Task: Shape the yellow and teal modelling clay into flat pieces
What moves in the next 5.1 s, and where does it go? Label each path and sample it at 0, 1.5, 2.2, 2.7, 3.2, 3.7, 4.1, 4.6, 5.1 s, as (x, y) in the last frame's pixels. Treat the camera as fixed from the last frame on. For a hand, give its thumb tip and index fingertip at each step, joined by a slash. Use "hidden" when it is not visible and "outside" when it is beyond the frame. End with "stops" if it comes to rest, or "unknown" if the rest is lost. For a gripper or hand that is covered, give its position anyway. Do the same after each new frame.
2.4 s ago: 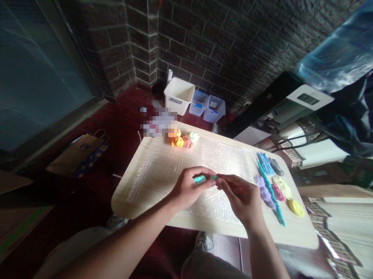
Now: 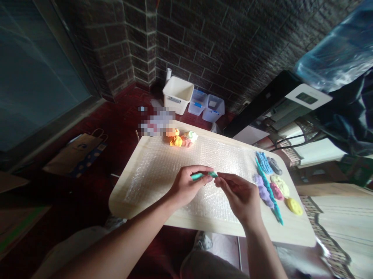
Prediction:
flat teal clay disc: (197, 176) (197, 178) (198, 183) (199, 185) (198, 183) (200, 189) stops
left hand: (215, 178)/(214, 172) (217, 178)/(217, 176) (216, 177)/(216, 174) (216, 176)/(216, 177) (216, 178)/(216, 175) (215, 176)/(215, 182) (214, 172)/(215, 185) (215, 177)/(215, 177) (215, 176)/(213, 179)

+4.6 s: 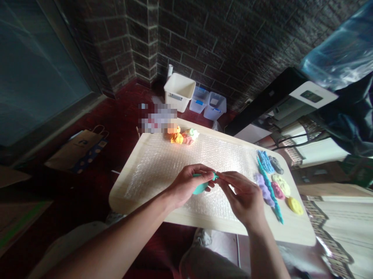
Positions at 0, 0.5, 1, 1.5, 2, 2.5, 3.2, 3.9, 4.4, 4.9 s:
flat teal clay disc: (199, 185) (199, 186) (199, 185) (198, 181) (199, 176) stops
left hand: (216, 175)/(215, 175) (216, 174)/(214, 177) (217, 175)/(217, 173) (218, 178)/(217, 171) (220, 181)/(218, 172) (219, 179)/(218, 173) (220, 180)/(219, 175) (218, 178)/(220, 176) stops
right hand: (219, 182)/(214, 178) (218, 181)/(214, 180) (220, 180)/(218, 177) (221, 179)/(219, 173) (221, 178)/(218, 174) (220, 180)/(220, 171) (223, 183)/(217, 176) (219, 183)/(213, 173) stops

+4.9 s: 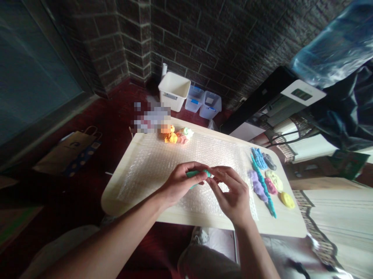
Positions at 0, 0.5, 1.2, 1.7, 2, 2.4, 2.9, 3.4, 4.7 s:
flat teal clay disc: (192, 175) (193, 181) stops
left hand: (210, 175)/(210, 171) (208, 174)/(207, 169) (205, 169)/(206, 169) (205, 169)/(208, 177) (206, 168)/(209, 168) (207, 172)/(206, 169) stops

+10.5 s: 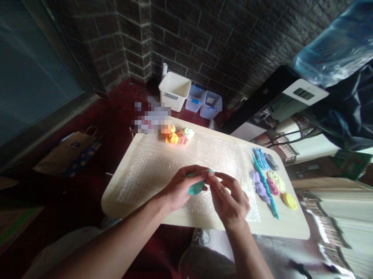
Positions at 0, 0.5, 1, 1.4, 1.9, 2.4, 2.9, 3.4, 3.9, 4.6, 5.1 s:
flat teal clay disc: (196, 186) (196, 185) (195, 185) (195, 184) (194, 183) (195, 183) (198, 185) (198, 185) (198, 185) (196, 184) (191, 175)
right hand: (211, 182)/(209, 173) (211, 179)/(210, 171) (215, 181)/(211, 173) (213, 182)/(211, 176) (211, 182)/(207, 173) (210, 182)/(208, 171) (214, 181)/(215, 171) (211, 182)/(211, 167) (211, 177)/(211, 171) (213, 179)/(211, 170) (211, 175)/(213, 170)

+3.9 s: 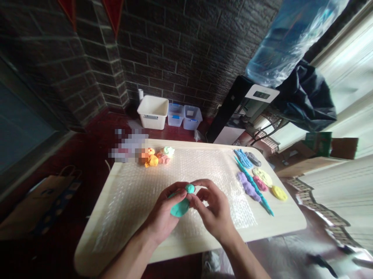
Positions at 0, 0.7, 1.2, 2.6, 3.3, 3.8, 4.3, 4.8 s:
flat teal clay disc: (179, 206) (178, 205) (173, 196) (176, 198) (178, 200) (178, 198) (178, 198) (178, 202)
left hand: (188, 191)/(188, 187) (189, 190)/(188, 188) (189, 188)/(189, 183) (191, 189)/(195, 190) (193, 191)/(195, 185) (194, 193)/(195, 187) (194, 193)/(195, 188) (192, 190)/(190, 180)
right hand: (190, 194)/(191, 187) (193, 195)/(189, 187) (192, 191)/(194, 185) (196, 195)/(188, 192) (196, 194)/(192, 188) (196, 195)/(193, 190) (195, 196)/(193, 191) (197, 195)/(196, 180)

